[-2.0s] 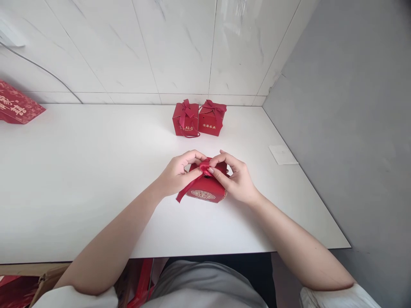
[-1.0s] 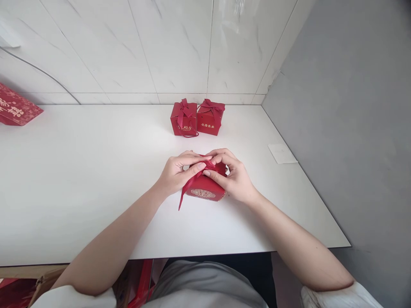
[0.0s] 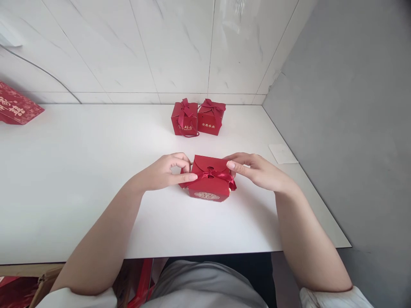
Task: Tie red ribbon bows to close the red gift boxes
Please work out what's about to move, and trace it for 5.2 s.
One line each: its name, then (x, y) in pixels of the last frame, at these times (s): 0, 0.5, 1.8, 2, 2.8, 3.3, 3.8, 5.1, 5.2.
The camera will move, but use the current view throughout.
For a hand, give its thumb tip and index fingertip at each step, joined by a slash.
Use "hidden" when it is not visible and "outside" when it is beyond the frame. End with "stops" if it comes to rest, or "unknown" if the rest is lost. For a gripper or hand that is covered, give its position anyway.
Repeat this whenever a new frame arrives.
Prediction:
red satin ribbon: (210, 174) (207, 172) (209, 173) (209, 172) (209, 172) (209, 170) (208, 169) (203, 168) (201, 169)
left hand: (196, 177)/(184, 182) (193, 163)/(179, 173) (194, 169)/(175, 177) (194, 170)/(177, 179) (192, 175)/(195, 176) (201, 167)/(201, 175) (201, 169)/(204, 171) (172, 149)/(176, 176) (170, 145)/(169, 172)
right hand: (226, 165)/(230, 181) (233, 173)/(238, 179) (230, 172)/(240, 182) (231, 173)/(244, 180) (227, 168)/(236, 178) (226, 171)/(231, 180) (220, 172)/(215, 171) (216, 165)/(212, 168) (216, 165)/(212, 168)

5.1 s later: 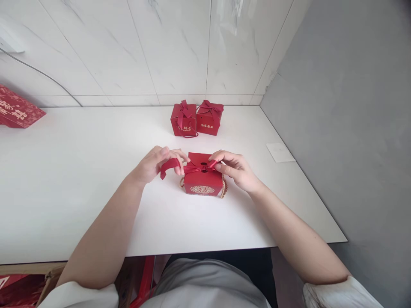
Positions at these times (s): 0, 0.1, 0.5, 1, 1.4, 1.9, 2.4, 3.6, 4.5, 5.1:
left hand: (172, 149)/(176, 175) (170, 145)/(169, 172) (183, 154)/(183, 170) (181, 160)/(186, 171) (196, 162)/(204, 163) (200, 161)/(202, 169) (201, 164)/(200, 162) (201, 159)/(202, 161) (202, 161)/(203, 163) (198, 170)/(204, 166)
right hand: (215, 164)/(211, 167) (215, 164)/(211, 167) (214, 165)/(211, 167) (214, 166)/(210, 168) (213, 167)/(209, 169) (212, 165)/(207, 166) (212, 165)/(207, 164) (209, 166)/(210, 164) (208, 171)/(212, 163) (203, 169)/(207, 166)

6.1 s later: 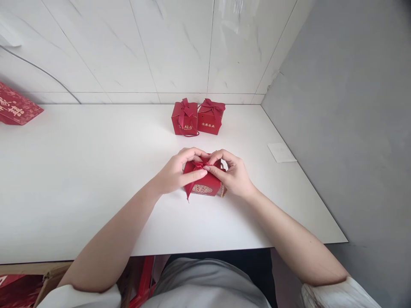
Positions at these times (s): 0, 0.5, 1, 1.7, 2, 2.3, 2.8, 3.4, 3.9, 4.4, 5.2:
left hand: (201, 170)/(209, 159) (198, 166)/(208, 159) (173, 151)/(182, 152) (187, 157)/(179, 180) (188, 164)/(182, 177) (185, 159)/(179, 169) (180, 168)/(178, 180) (192, 165)/(196, 168) (197, 165)/(199, 170) (197, 164)/(201, 168) (196, 166)/(197, 164)
right hand: (207, 166)/(210, 168) (206, 165)/(210, 167) (233, 157)/(231, 166) (219, 170)/(224, 178) (219, 170)/(226, 178) (219, 169)/(223, 178) (224, 167)/(230, 177) (219, 168)/(226, 178) (215, 169)/(210, 171) (206, 166)/(200, 164) (201, 167)/(205, 156)

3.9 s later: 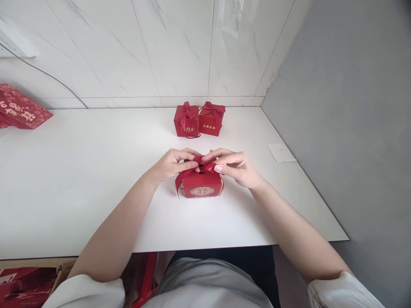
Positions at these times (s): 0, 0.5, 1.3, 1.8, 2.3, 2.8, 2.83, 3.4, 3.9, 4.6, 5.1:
left hand: (199, 164)/(201, 169) (199, 163)/(202, 167) (198, 165)/(198, 163) (201, 165)/(201, 167) (200, 159)/(200, 168) (200, 155)/(199, 168) (200, 155)/(199, 168) (201, 155)/(197, 168) (198, 171)/(202, 168) (200, 176)/(202, 178) (200, 163)/(202, 177)
right hand: (215, 168)/(211, 169) (207, 165)/(201, 163) (202, 166)/(206, 156) (202, 166)/(206, 168) (204, 171)/(210, 172) (205, 175)/(213, 179) (205, 177)/(213, 179) (206, 165)/(209, 167) (203, 169)/(203, 171) (202, 171)/(208, 169) (203, 172)/(205, 176)

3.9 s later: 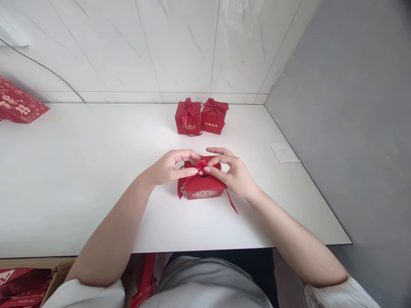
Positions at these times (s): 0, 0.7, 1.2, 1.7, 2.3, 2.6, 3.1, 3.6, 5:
red gift box with gold emblem: (204, 181) (203, 182) (203, 183) (203, 186) (204, 187) (204, 189) (205, 188) (206, 182) (206, 182)
red satin ribbon: (201, 168) (200, 170) (200, 172) (202, 176) (206, 178) (206, 179) (206, 178) (202, 172) (204, 174)
left hand: (200, 170)/(204, 167) (202, 176)/(204, 178) (203, 163)/(204, 177) (204, 175)/(202, 182) (196, 181)/(203, 184) (195, 177)/(205, 182) (193, 175)/(200, 181) (192, 168)/(191, 168) (186, 177)/(182, 191)
right hand: (205, 169)/(205, 170) (204, 171)/(210, 169) (205, 172)/(207, 176) (209, 180)/(200, 187) (213, 169)/(207, 171) (210, 175)/(205, 175) (208, 172)/(203, 178) (205, 172)/(204, 169) (223, 166)/(224, 171)

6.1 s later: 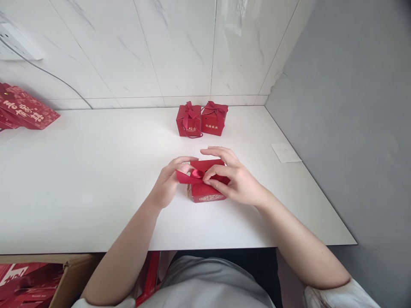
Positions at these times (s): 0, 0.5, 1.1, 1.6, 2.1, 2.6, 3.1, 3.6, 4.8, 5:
red satin ribbon: (199, 175) (205, 176) (207, 179) (208, 175) (207, 177) (207, 177) (204, 175) (204, 175) (209, 177) (207, 177)
left hand: (192, 169)/(201, 178) (200, 171)/(196, 178) (207, 175)/(194, 180) (197, 168)/(197, 166) (201, 172)/(191, 184) (198, 171)/(187, 184) (195, 171)/(185, 184) (193, 172)/(184, 182) (207, 171)/(194, 179) (199, 165)/(199, 163)
right hand: (209, 181)/(206, 185) (225, 177)/(225, 175) (239, 191)/(240, 196) (223, 157)/(217, 160) (216, 167)/(220, 179) (217, 167)/(223, 180) (219, 166)/(223, 179) (218, 167)/(224, 179) (219, 144)/(210, 154) (233, 144)/(228, 149)

